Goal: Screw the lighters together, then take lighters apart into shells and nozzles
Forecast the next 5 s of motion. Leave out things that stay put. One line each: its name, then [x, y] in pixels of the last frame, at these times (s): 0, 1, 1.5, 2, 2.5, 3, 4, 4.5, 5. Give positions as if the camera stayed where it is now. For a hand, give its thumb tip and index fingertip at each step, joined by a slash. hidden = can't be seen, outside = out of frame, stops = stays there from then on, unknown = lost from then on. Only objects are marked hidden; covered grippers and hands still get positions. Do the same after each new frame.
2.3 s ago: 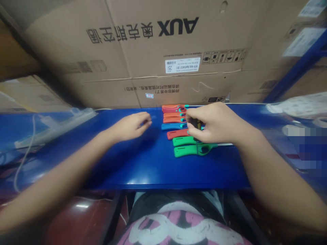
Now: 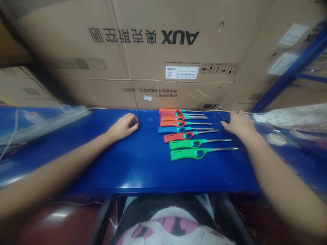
black and yellow screwdriver: [224, 118] [228, 123] stops
green lighter: [192, 154] [182, 169] [181, 169] [179, 167] [165, 173] [179, 158] [164, 161] stops
green lighter: [188, 144] [188, 144] [188, 144] [188, 144] [188, 144] [189, 144] [179, 141] [174, 144] [166, 147]
red lighter: [180, 137] [180, 137] [180, 137] [180, 137] [180, 137] [180, 137] [182, 136] [178, 144] [153, 162]
left hand: [137, 125]/[137, 123] [180, 176]/[175, 171] [176, 177]/[173, 173] [180, 172]/[176, 169] [164, 172]/[159, 175] [187, 161]/[185, 153] [179, 146]/[175, 144] [178, 148]/[175, 147] unknown
right hand: [221, 122]/[227, 117] [185, 169]/[190, 168] [182, 173]/[189, 173] [185, 173]/[189, 171] [198, 176]/[204, 177] [202, 144]/[202, 142] [197, 136]/[194, 134] [185, 147]/[187, 146] [197, 169]/[204, 171]

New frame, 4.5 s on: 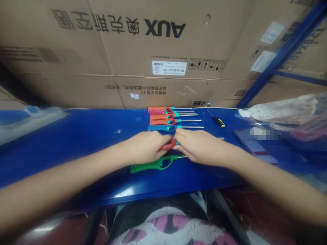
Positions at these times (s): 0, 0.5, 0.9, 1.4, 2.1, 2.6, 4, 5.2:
green lighter: [163, 146] [154, 150] stops
red lighter: [169, 145] [141, 168] [158, 135] [161, 136] [153, 141] stops
blue lighter: [162, 128] [162, 128] [162, 128] [162, 128] [167, 133] [161, 173] [156, 128] [156, 128]
orange lighter: [163, 122] [163, 122] [163, 122] [163, 122] [163, 122] [163, 122] [164, 175] [154, 123]
orange lighter: [162, 118] [162, 118] [162, 118] [162, 118] [162, 118] [162, 118] [162, 118] [166, 179]
right hand: [176, 148]/[178, 146] [189, 171]/[196, 171] [185, 123]/[187, 127] [181, 138]/[182, 138] [172, 135]/[175, 136] [168, 178]/[176, 172] [180, 176]/[188, 177] [185, 184]/[190, 180]

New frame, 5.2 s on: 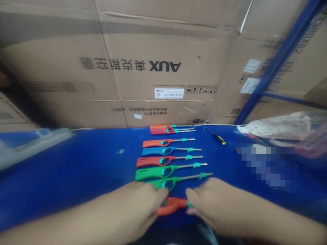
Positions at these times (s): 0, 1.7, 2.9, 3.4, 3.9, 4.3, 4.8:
orange lighter: [170, 206] [158, 138] stops
pinkish-red lighter: [163, 132] [170, 221] [159, 134] stops
orange lighter: [162, 129] [162, 129] [164, 139] [155, 177] [163, 127] [147, 137] [147, 137]
orange lighter: [162, 127] [162, 127] [162, 127] [162, 127] [166, 126] [164, 128] [152, 166]
left hand: [162, 206]/[159, 208] [146, 236]/[162, 189] [168, 147]/[168, 146] [157, 185]/[159, 178] [164, 133]/[163, 130] [163, 132]/[162, 129] [151, 169]/[148, 170]
right hand: [191, 212]/[196, 207] [190, 214]/[196, 214] [175, 146]/[176, 147] [195, 176]/[191, 169] [173, 128]/[172, 127] [174, 131]/[175, 131] [194, 165]/[196, 164]

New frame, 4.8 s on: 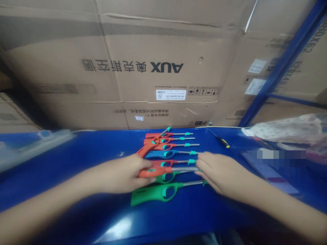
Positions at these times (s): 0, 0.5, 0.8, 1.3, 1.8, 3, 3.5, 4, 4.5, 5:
green lighter: [156, 193] [156, 193] [156, 193] [156, 193] [159, 196] [171, 192] [162, 179] [166, 187] [158, 176] [167, 182]
orange lighter: [152, 172] [156, 138] [163, 131] stops
metal lighter nozzle with teal collar: hidden hidden hidden hidden hidden hidden [204, 189] [200, 184] [197, 180] [211, 131]
left hand: [152, 176]/[149, 176] [150, 147]/[145, 146] [162, 137]/[160, 132] [168, 162]/[162, 158] [151, 202]/[156, 192] [171, 196]/[173, 185] [161, 175]/[163, 166] [169, 192]/[165, 186] [168, 180]/[167, 172] [175, 191]/[170, 175]
right hand: [197, 172]/[200, 170] [179, 165]/[179, 165] [177, 181]/[172, 168] [178, 198]/[172, 178] [170, 205]/[169, 189] [176, 201]/[177, 184] [181, 182]/[181, 186] [186, 175]/[185, 179] [194, 174]/[194, 179] [208, 126]/[209, 133]

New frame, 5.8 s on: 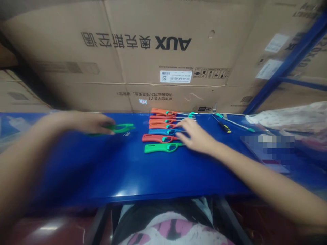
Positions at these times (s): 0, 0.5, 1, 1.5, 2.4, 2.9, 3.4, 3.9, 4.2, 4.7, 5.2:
green lighter: [117, 128] [120, 115] [117, 115] stops
green lighter: [162, 148] [164, 152] [169, 155] [171, 155] [165, 148] [168, 155] [163, 150] [159, 145] [165, 153] [145, 155] [130, 141]
metal lighter nozzle with teal collar: hidden hidden hidden hidden [182, 154] [182, 155] [178, 161] [175, 149] [216, 116] [219, 116] [228, 125]
left hand: [114, 135]/[116, 130] [121, 118]/[124, 113] [163, 160]/[165, 154] [168, 161]/[170, 155] [166, 150]/[164, 140] [161, 154]/[157, 156] [170, 155]/[169, 151] [169, 144]/[169, 141] [168, 160]/[168, 147] [136, 160]/[143, 154] unknown
right hand: [180, 134]/[178, 128] [169, 159]/[169, 149] [172, 164]/[173, 153] [170, 165]/[172, 154] [179, 154]/[180, 158] [183, 153]/[187, 158] [177, 165]/[175, 161] [171, 153]/[176, 150] [203, 115]/[206, 115] [212, 118]/[211, 113] [164, 152]/[166, 150]

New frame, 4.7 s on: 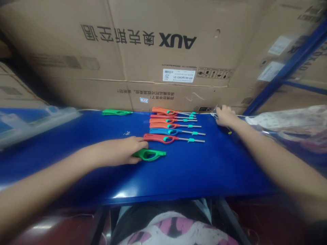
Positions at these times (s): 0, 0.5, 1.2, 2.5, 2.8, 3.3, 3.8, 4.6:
green lighter: [147, 155] [132, 140] [112, 120] stops
red lighter: [160, 139] [160, 143] [173, 160] [173, 157] [163, 152] [167, 157] [162, 149] [166, 149]
metal lighter nozzle with teal collar: [221, 117] [232, 126] stops
metal lighter nozzle with teal collar: hidden hidden hidden hidden [181, 154] [183, 157] [180, 163] [184, 147]
right hand: [213, 119]/[213, 113] [166, 152]/[167, 150] [180, 169]/[180, 157] [177, 161]/[180, 151] [179, 154]/[181, 160] [178, 157]/[184, 161] [179, 166]/[178, 166] [167, 146]/[166, 143]

